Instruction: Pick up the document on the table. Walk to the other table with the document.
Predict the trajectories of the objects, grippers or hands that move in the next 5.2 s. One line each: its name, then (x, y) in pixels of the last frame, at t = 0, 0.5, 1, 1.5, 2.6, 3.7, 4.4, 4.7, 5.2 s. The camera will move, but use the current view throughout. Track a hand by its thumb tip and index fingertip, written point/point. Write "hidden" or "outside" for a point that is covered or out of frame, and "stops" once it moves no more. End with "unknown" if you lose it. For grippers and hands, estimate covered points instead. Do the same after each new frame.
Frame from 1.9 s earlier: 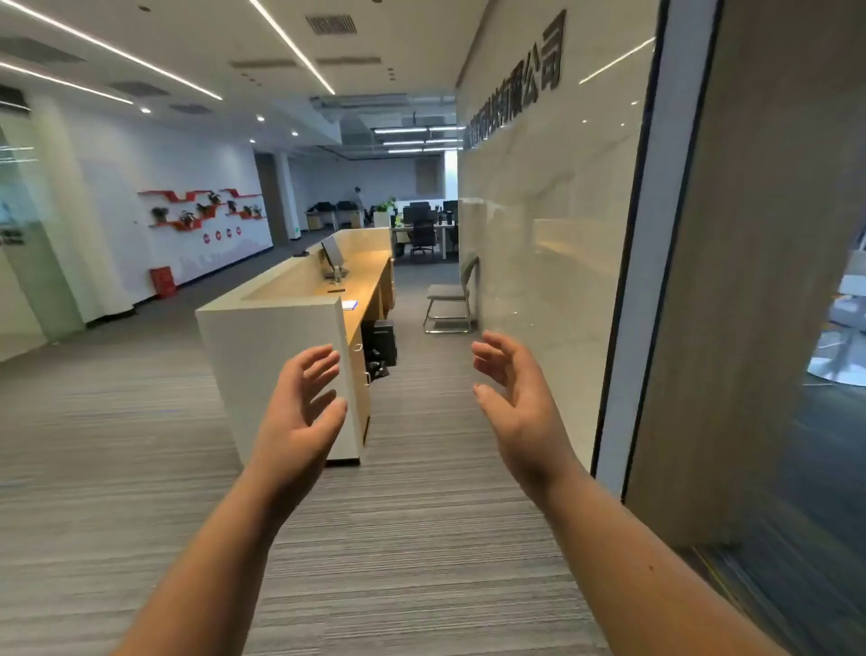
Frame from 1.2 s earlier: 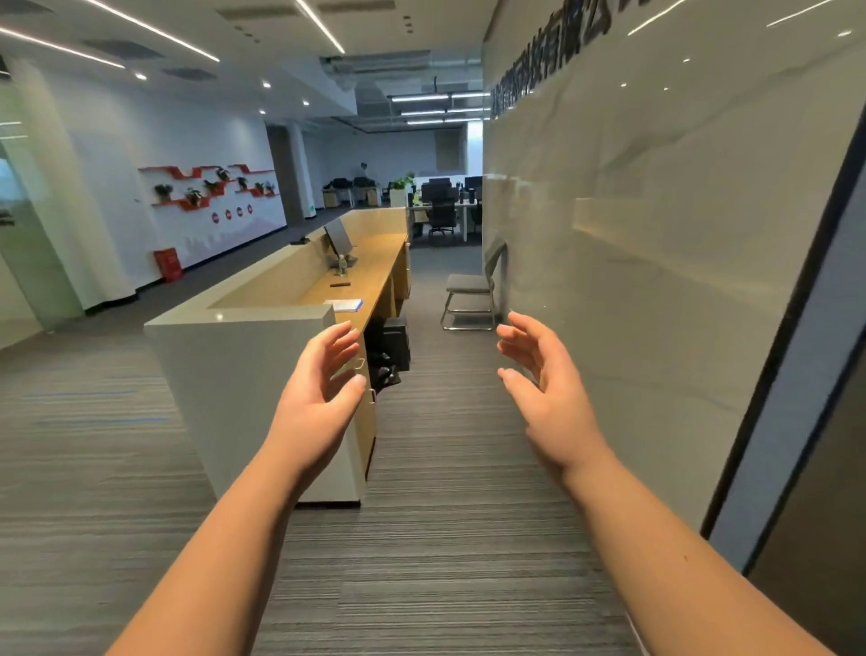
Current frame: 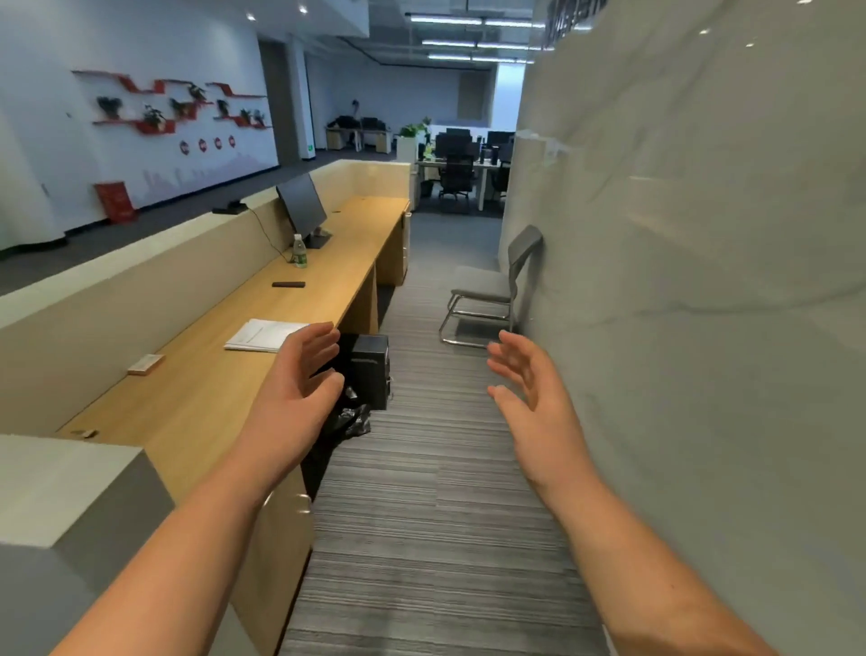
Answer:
stack of white brochures with blue stripe: (264, 335) (264, 335) (264, 335) (264, 335) (270, 331) (283, 318) (259, 312) (269, 316) (286, 271)
left hand: (340, 375)/(335, 323) (338, 291)/(333, 267) (304, 282)/(299, 267) (294, 300)/(279, 298) (277, 330)/(274, 330) (282, 325)/(270, 327) (260, 316)/(253, 313) (261, 318)/(259, 314) (278, 266)/(276, 268)
right hand: (495, 387)/(498, 336) (416, 278)/(410, 257) (361, 268)/(350, 257) (324, 276)/(312, 275) (288, 321)/(291, 322) (304, 309)/(303, 313) (285, 301)/(271, 298) (283, 304)/(278, 302) (307, 264)/(297, 260)

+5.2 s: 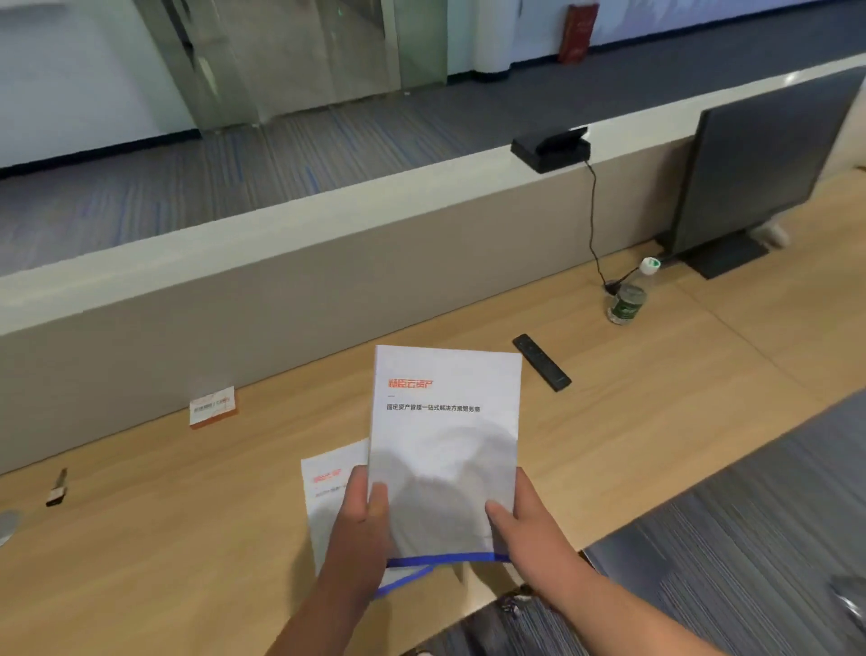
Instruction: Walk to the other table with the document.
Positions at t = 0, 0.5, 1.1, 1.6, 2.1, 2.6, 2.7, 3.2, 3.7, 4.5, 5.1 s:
stack of white brochures with blue stripe: (444, 456) outside outside outside outside outside outside outside outside outside outside
left hand: (383, 480)/(392, 466) outside outside outside outside outside outside outside outside outside outside
right hand: (490, 501)/(478, 465) outside outside outside outside outside outside outside outside outside outside

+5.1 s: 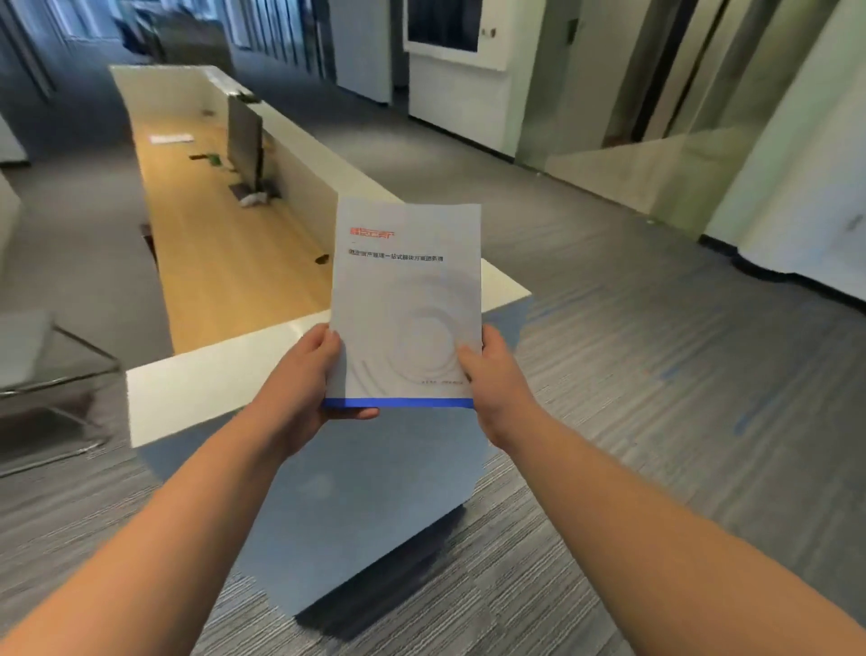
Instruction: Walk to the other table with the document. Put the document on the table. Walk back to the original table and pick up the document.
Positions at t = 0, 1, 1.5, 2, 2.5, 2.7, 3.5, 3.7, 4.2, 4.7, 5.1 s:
stack of white brochures with blue stripe: (406, 304) (316, 341) (286, 305) (312, 359) (311, 359) (294, 340) (294, 340) (294, 340) hidden hidden hidden
left hand: (337, 328)/(363, 328) (316, 358)/(322, 362) (286, 340)/(278, 326) (296, 386)/(295, 383) (298, 382)/(288, 376) (244, 374)/(243, 372) unknown
right hand: (452, 342)/(448, 328) (406, 327)/(386, 317) (391, 310)/(369, 307) (397, 348)/(378, 343) (392, 344)/(377, 334) (400, 303)/(389, 301) outside outside outside outside outside

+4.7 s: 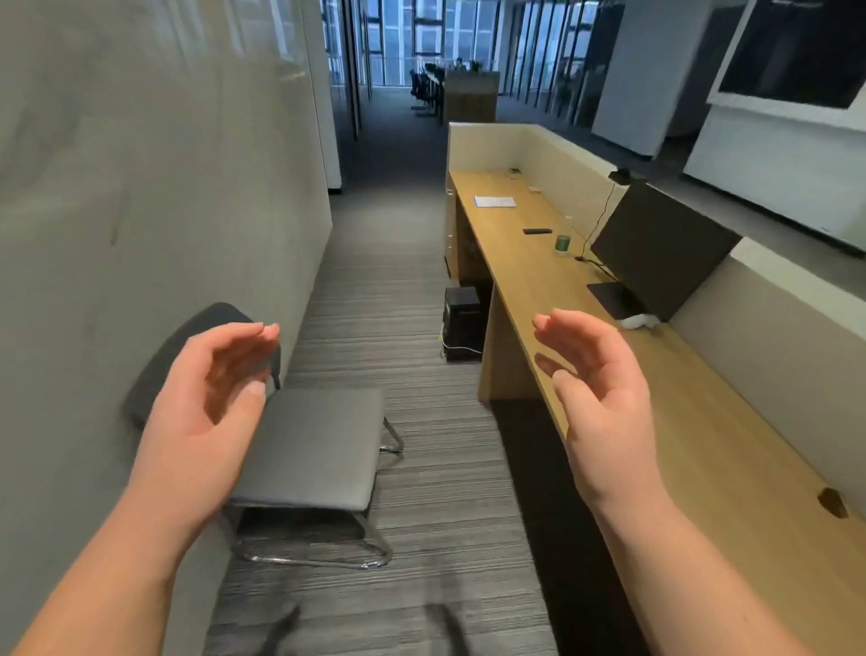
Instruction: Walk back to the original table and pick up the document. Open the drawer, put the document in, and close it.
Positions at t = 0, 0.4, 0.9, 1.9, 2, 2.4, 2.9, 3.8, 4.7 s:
single white brochure with blue stripe: (495, 202) (495, 202) (495, 202) (495, 202) (495, 202) (495, 202) (489, 202) (452, 133) (426, 151)
left hand: (266, 388)/(267, 335) (372, 217)/(376, 192) (404, 175)/(408, 157) (420, 141)/(426, 131) (430, 144)/(436, 134) (463, 166)/(470, 164) (481, 192)/(482, 196) (437, 128)/(441, 127) (414, 149)/(417, 149)
right hand: (558, 373)/(548, 318) (505, 235)/(504, 205) (465, 169)/(462, 149) (450, 154)/(449, 142) (457, 161)/(458, 148) (481, 182)/(486, 182) (478, 198)/(479, 198) (447, 136)/(449, 133) (425, 163)/(426, 167)

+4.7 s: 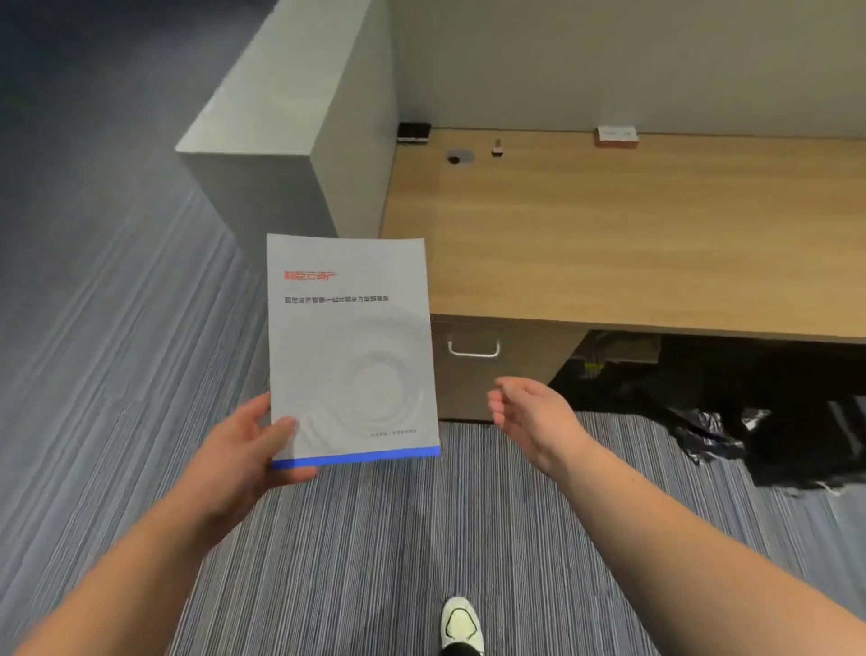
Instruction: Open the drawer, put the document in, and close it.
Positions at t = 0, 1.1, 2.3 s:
single white brochure with blue stripe: (352, 349) (367, 439) (449, 388)
wooden drawer with metal handle: (475, 342) (469, 451) (468, 459)
left hand: (292, 421)/(309, 398) (314, 482)/(331, 467) (382, 442)/(393, 446)
right hand: (504, 389)/(492, 387) (478, 483)/(468, 485) (525, 455)/(515, 466)

